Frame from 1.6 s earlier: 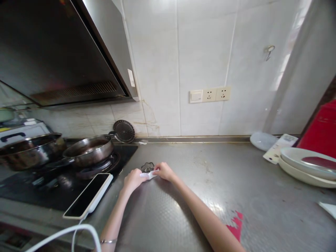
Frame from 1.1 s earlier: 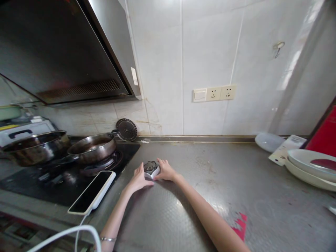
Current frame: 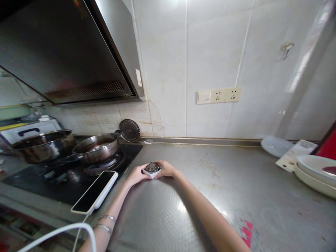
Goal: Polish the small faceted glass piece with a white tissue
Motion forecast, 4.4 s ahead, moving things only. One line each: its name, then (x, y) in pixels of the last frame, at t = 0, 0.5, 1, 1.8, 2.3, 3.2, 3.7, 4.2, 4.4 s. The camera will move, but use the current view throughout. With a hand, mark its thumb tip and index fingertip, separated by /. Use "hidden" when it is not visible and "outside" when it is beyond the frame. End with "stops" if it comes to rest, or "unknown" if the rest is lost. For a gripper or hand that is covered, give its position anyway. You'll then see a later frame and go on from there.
small faceted glass piece: (152, 168) (164, 162) (201, 170) (208, 182) (209, 182) (210, 184) stops
small folded white tissue: (152, 174) (164, 169) (201, 178) (207, 190) (208, 191) (209, 192) stops
left hand: (150, 178)/(151, 165) (161, 173)/(161, 158) (199, 181)/(198, 166) (204, 194)/(203, 179) (206, 195)/(205, 179) (208, 197)/(205, 179) (208, 198)/(206, 180) (201, 199)/(200, 179) (197, 189)/(198, 186)
right hand: (155, 180)/(153, 165) (167, 174)/(164, 159) (205, 185)/(200, 165) (212, 198)/(205, 175) (214, 199)/(206, 176) (215, 200)/(206, 177) (215, 200)/(206, 176) (219, 202)/(210, 172) (221, 190)/(213, 168)

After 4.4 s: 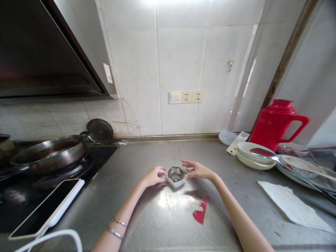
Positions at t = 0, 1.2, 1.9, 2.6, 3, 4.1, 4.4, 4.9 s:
small faceted glass piece: (176, 175) (176, 175) (176, 175) (176, 172) (173, 164) (171, 163) stops
small folded white tissue: (176, 184) (171, 164) (190, 155) (187, 154) (176, 164) (170, 165) (172, 163) (173, 163)
left hand: (167, 182)/(168, 178) (168, 166)/(169, 167) (180, 188)/(169, 164) (180, 183)/(176, 168) (178, 172)/(173, 157) (174, 170)/(168, 156) (175, 172)/(169, 154) (174, 165)/(168, 155)
right hand: (185, 178)/(181, 161) (174, 166)/(173, 161) (193, 154)/(191, 154) (188, 156)/(185, 154) (181, 167)/(174, 164) (177, 178)/(166, 170) (181, 172)/(171, 170) (178, 173)/(170, 166)

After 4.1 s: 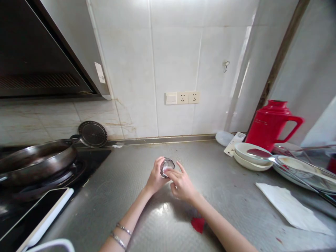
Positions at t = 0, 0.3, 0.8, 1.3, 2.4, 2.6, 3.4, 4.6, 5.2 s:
small faceted glass piece: (167, 167) (168, 167) (167, 167) (166, 171) (167, 169) (165, 175) (166, 167) (166, 168) (166, 171)
small folded white tissue: (166, 169) (168, 167) (170, 167) (166, 171) (168, 170) (166, 176) (167, 168) (166, 168) (168, 172)
left hand: (171, 175)/(164, 160) (172, 177)/(165, 158) (170, 171)/(165, 159) (162, 162)/(170, 166) (160, 158)/(167, 158) (161, 159)/(168, 169) (163, 162)/(169, 162) (161, 159)/(166, 159) (161, 161)/(170, 166)
right hand: (174, 184)/(162, 175) (177, 177)/(168, 175) (174, 178)/(166, 171) (177, 179)/(167, 179) (172, 175)/(168, 178) (169, 180)/(168, 182) (165, 176)/(166, 176) (164, 177)/(162, 176) (171, 178)/(171, 181)

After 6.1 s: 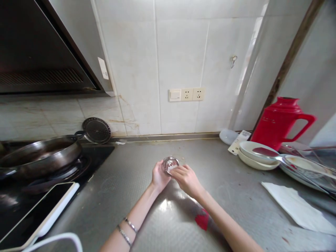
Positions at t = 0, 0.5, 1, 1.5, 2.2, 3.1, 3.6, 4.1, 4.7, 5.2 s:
left hand: (163, 159)/(171, 159) (168, 161)/(172, 165) (164, 160)/(172, 163) (164, 160)/(170, 166) (166, 159)/(172, 162) (165, 159)/(170, 162) (162, 157)/(171, 161) (165, 159)/(171, 162) (166, 161)/(173, 166) (167, 161)/(173, 166)

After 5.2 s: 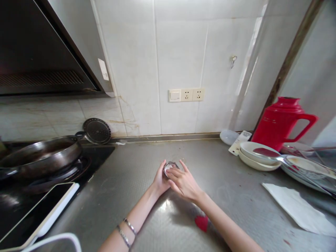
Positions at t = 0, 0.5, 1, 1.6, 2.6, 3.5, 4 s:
right hand: (169, 181)/(164, 177) (168, 181)/(165, 180) (166, 186)/(163, 173) (161, 191)/(161, 172) (158, 195)/(162, 180) (157, 194)/(162, 174) (160, 189)/(164, 170)

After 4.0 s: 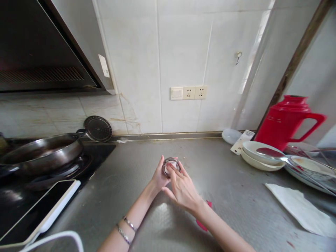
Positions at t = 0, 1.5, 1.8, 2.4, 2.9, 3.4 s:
left hand: (163, 156)/(176, 159) (165, 157)/(175, 159) (165, 158)/(175, 161) (166, 157)/(175, 166) (167, 159)/(173, 166) (165, 159)/(172, 163)
right hand: (161, 188)/(165, 169) (164, 183)/(164, 171) (164, 181)/(165, 176) (167, 179)/(166, 178) (165, 176)/(167, 176) (165, 180)/(163, 169)

